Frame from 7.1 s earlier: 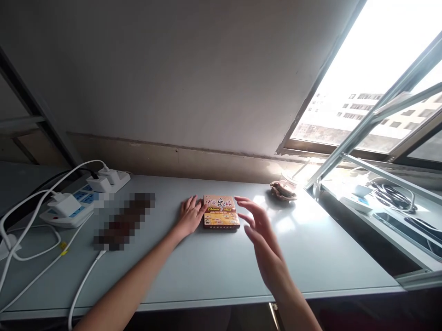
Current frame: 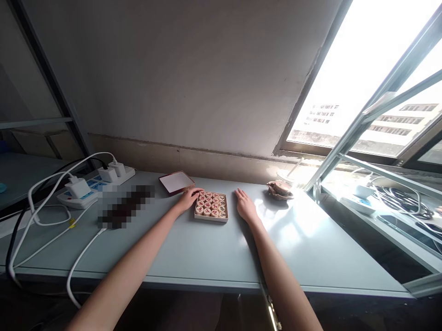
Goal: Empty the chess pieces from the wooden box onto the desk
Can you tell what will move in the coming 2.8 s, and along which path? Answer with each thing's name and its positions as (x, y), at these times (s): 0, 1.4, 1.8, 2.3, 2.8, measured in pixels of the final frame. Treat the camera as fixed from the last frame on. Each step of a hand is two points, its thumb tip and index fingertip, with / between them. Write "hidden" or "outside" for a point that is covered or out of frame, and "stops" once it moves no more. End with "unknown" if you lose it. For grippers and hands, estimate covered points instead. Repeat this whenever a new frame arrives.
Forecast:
round wooden chess piece: hidden hidden (221, 205) (239, 198) hidden
right hand: (242, 201)/(236, 191) (242, 197)/(238, 191) (220, 207)/(216, 205) (240, 197)/(239, 197) (240, 200)/(238, 191)

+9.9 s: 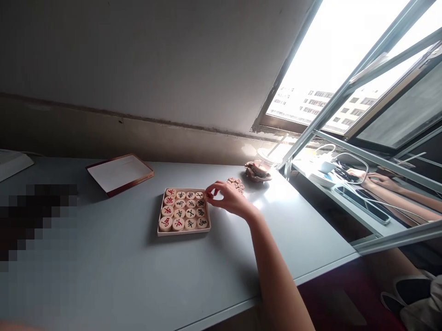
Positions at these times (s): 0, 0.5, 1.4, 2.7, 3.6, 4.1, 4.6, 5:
right hand: (209, 198)/(206, 197) (212, 192)/(204, 188) (217, 185)/(214, 187) (178, 215)/(165, 210) (217, 198)/(212, 197) unknown

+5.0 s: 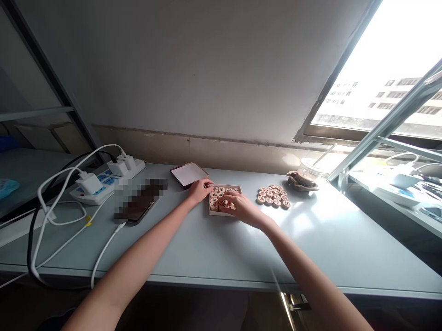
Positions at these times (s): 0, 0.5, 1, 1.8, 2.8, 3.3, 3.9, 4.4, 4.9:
round wooden chess piece: hidden hidden hidden hidden hidden hidden (241, 196) (265, 190) hidden
right hand: (222, 207)/(218, 203) (227, 209)/(223, 205) (240, 195)/(240, 192) (241, 193)/(236, 184) (257, 194)/(255, 190) (245, 194)/(241, 192) (240, 194)/(239, 193) (266, 189)/(262, 188) (239, 196)/(233, 191)

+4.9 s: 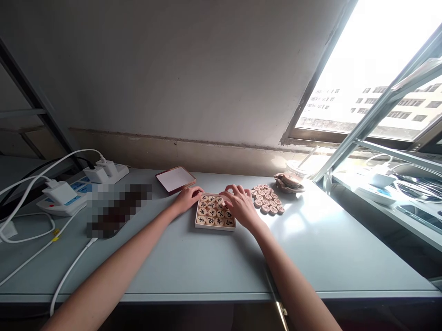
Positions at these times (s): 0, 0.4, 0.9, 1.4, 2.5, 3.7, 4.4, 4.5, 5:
right hand: (225, 200)/(219, 195) (225, 201)/(220, 198) (222, 202)/(223, 197) (240, 196)/(242, 191) (228, 210)/(228, 208) (238, 203)/(238, 201) (243, 208)/(245, 205) (249, 211)/(251, 209) (241, 205)/(241, 202)

